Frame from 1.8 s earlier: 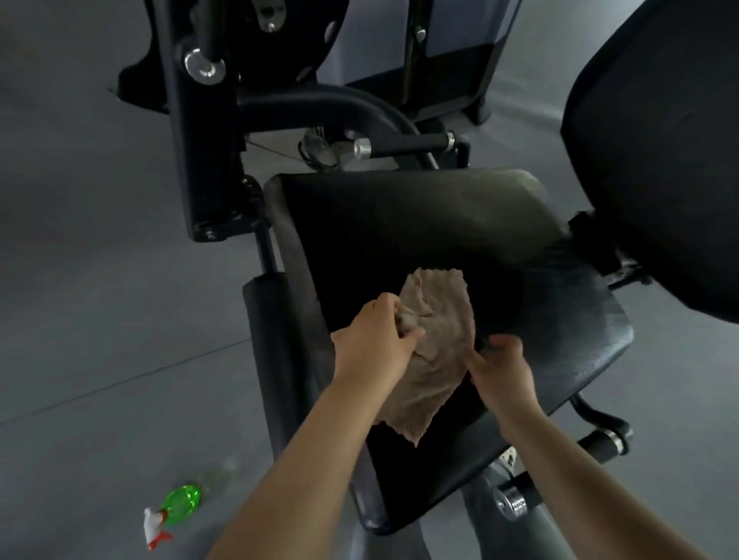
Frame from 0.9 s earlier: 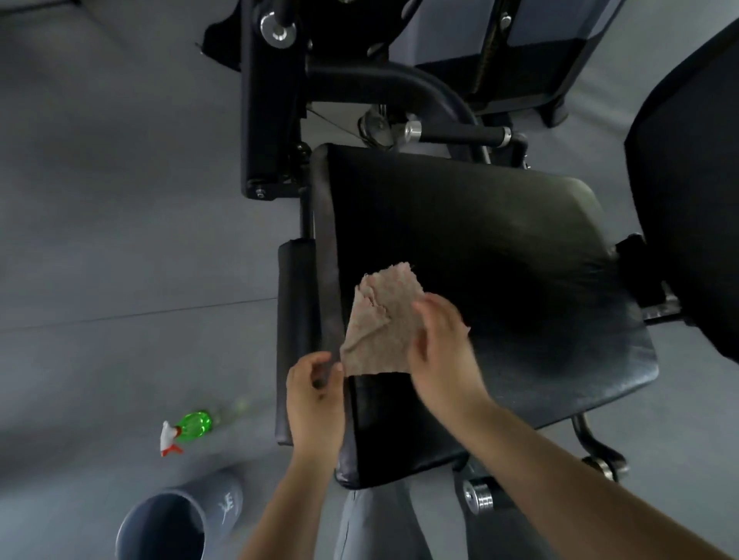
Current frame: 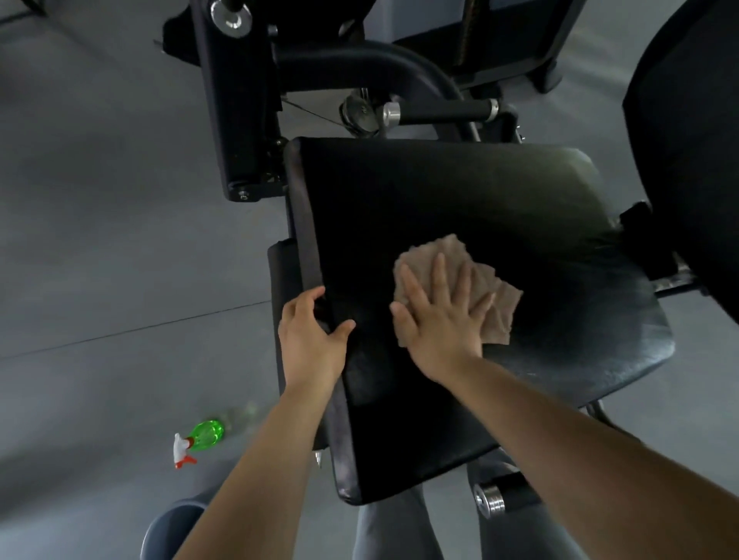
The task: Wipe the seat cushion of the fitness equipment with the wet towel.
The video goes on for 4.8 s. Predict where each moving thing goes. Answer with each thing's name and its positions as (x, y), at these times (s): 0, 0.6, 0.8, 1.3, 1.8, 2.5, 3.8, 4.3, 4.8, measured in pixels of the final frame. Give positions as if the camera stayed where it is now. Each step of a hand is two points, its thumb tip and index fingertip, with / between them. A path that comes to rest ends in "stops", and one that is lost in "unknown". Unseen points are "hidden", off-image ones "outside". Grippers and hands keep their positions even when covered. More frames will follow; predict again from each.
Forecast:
beige cleaning towel: (455, 293) (414, 295) (483, 345) (525, 331) (571, 327) (615, 299) (587, 223) (524, 270) (473, 227)
left hand: (348, 319)/(322, 286) (336, 316)/(321, 287) (377, 306)/(359, 262) (455, 335)/(446, 253) (451, 338)/(445, 257) (448, 325)/(444, 264) (635, 251)/(634, 215) (572, 289)/(571, 242) (510, 231)/(509, 190)
right hand: (393, 300)/(403, 257) (361, 322)/(355, 278) (446, 392)/(428, 351) (485, 363)/(473, 323) (526, 350)/(519, 318) (564, 288)/(584, 259) (601, 279)/(638, 262) (608, 272)/(614, 262) (567, 263)/(573, 254)

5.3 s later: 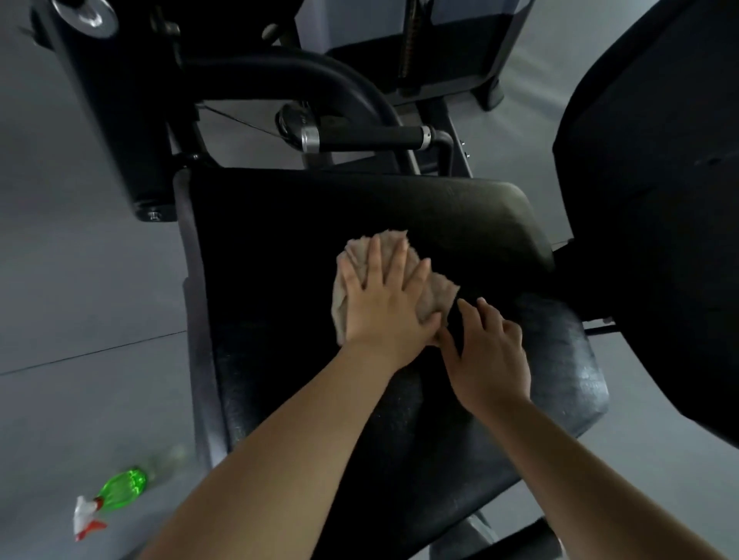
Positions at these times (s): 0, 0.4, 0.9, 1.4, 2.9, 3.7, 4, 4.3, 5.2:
beige cleaning towel: (388, 286) (273, 278) (274, 285) (240, 185) (340, 201) (356, 221) (380, 210) (434, 200) (465, 256)
left hand: (439, 308)/(424, 249) (319, 283)/(291, 228) (325, 288)/(290, 231) (278, 178)/(250, 153) (189, 207)/(183, 199) (187, 205)/(177, 194) (185, 206)/(175, 192) (186, 207)/(175, 194) (375, 265)/(375, 177)
right hand: (440, 326)/(461, 297) (430, 336)/(464, 298) (429, 338)/(463, 302) (403, 259)/(433, 256) (282, 195)/(288, 167) (303, 231)/(315, 195) (324, 193)/(349, 162) (393, 180)/(407, 158) (428, 243)/(450, 210)

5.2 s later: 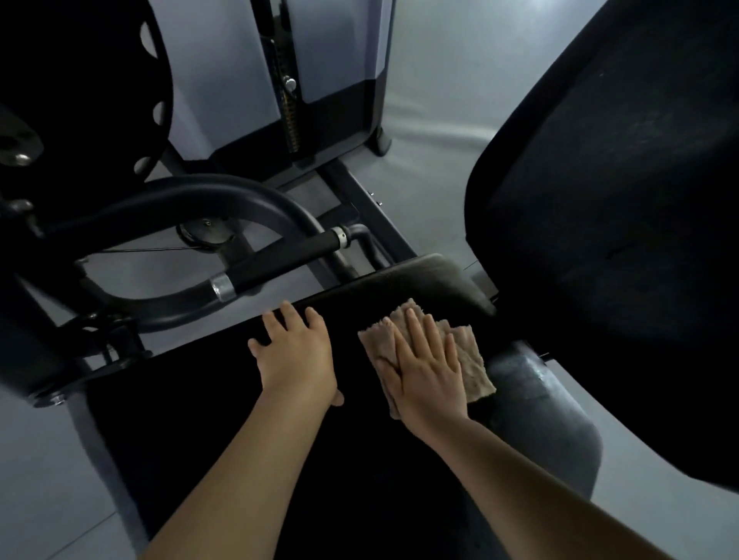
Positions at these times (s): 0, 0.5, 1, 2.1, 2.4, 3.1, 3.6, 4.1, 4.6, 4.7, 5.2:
beige cleaning towel: (425, 358) (440, 352) (448, 281) (481, 412) (496, 369) (513, 455) (199, 490) (211, 487) (129, 477) (133, 475) (103, 414)
left hand: (339, 399)/(307, 302) (341, 397)/(309, 302) (343, 394)/(311, 301) (342, 389)/(311, 300) (343, 389)/(311, 298) (328, 381)/(306, 317) (121, 401)/(116, 363) (168, 472)/(151, 446) (79, 449)/(26, 473) (83, 440)/(40, 457) (73, 424)/(44, 433)
right hand: (385, 360)/(393, 310) (396, 347)/(412, 299) (410, 258)/(426, 242) (429, 386)/(471, 354) (451, 351)/(472, 315) (455, 424)/(496, 389) (108, 484)/(112, 418) (240, 445)/(243, 412) (182, 479)/(169, 394) (181, 463)/(184, 409) (142, 347)/(96, 343)

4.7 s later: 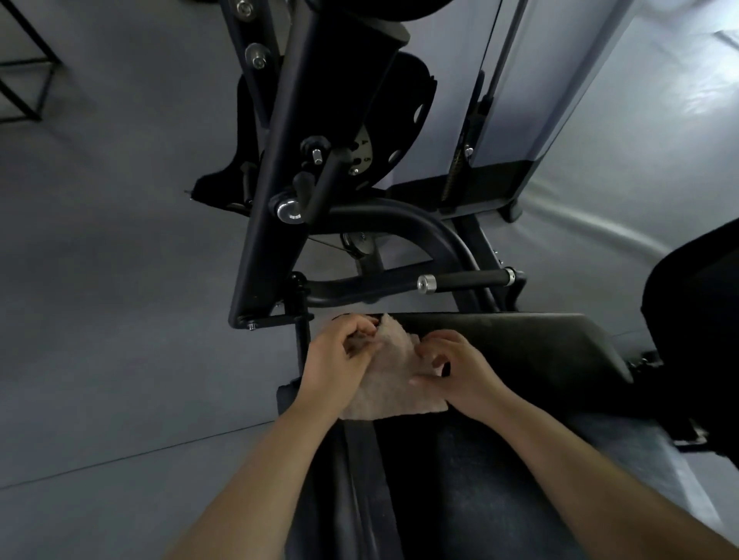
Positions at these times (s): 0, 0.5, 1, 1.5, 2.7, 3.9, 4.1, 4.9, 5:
beige cleaning towel: (393, 374) (405, 328) (402, 309) (406, 358) (414, 345) (531, 345) (554, 341) (520, 343) (506, 343)
left hand: (382, 340)/(382, 336) (386, 328)/(373, 326) (421, 351)/(422, 350) (423, 348)/(390, 309) (447, 332)/(409, 347) (553, 335)/(521, 338) (564, 334)/(544, 336) (539, 339)/(506, 323) (525, 339)/(494, 327)
right hand: (409, 382)/(410, 351) (427, 299)/(426, 286) (445, 303)/(431, 302) (439, 356)/(424, 330) (438, 362)/(431, 313) (556, 327)/(567, 319) (564, 327)/(574, 312) (527, 333)/(530, 313) (512, 336)/(517, 310)

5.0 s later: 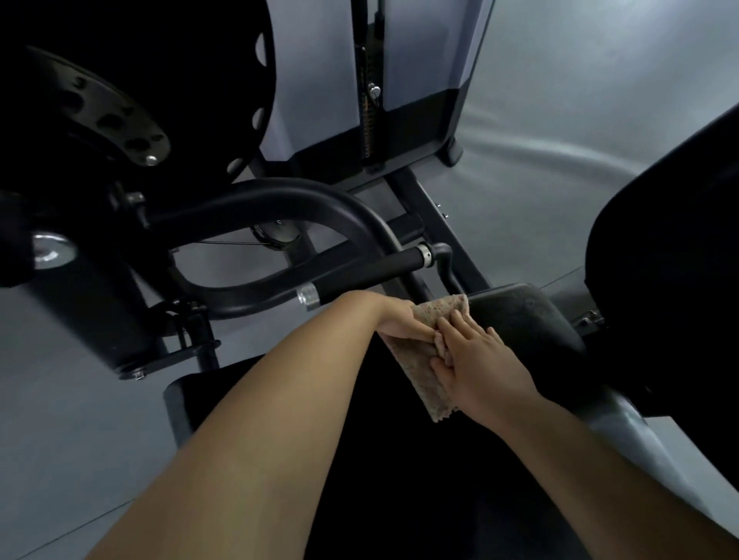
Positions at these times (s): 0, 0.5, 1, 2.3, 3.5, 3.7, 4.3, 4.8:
beige cleaning towel: (427, 351) (306, 386) (215, 409) (426, 370) (530, 331) (514, 339) (512, 340) (524, 323)
left hand: (449, 341)/(418, 324) (325, 358)/(324, 355) (237, 382)/(240, 386) (462, 355)/(409, 322) (554, 318)/(550, 288) (551, 347)/(559, 307) (486, 326)/(475, 272) (492, 318)/(480, 268)
right hand: (426, 349)/(433, 305) (288, 401)/(309, 325) (186, 438)/(202, 351) (507, 341)/(517, 314) (528, 358)/(533, 317) (549, 373)/(530, 361) (485, 298)/(498, 277) (538, 278)/(537, 294)

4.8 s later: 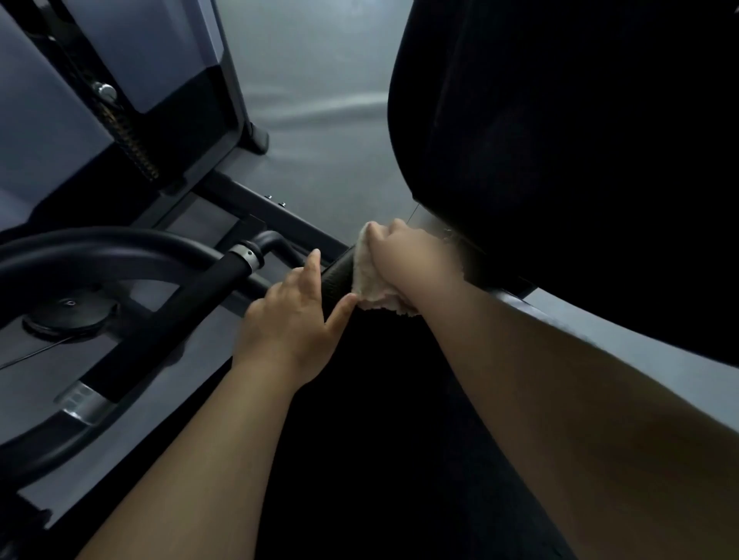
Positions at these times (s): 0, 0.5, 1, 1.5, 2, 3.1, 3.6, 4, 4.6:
beige cleaning towel: (393, 272) (453, 323) (519, 360) (567, 399) (637, 515) (584, 377) (658, 540) outside outside
left hand: (352, 287)/(314, 239) (348, 294)/(313, 244) (436, 355)/(394, 301) (556, 486)/(495, 422) outside/(663, 554) (611, 396)/(595, 345) outside/(656, 537) outside outside
right hand: (379, 221)/(390, 238) (423, 292)/(441, 252) (491, 342)/(505, 293) (577, 367)/(597, 337) (570, 465)/(602, 428) unknown

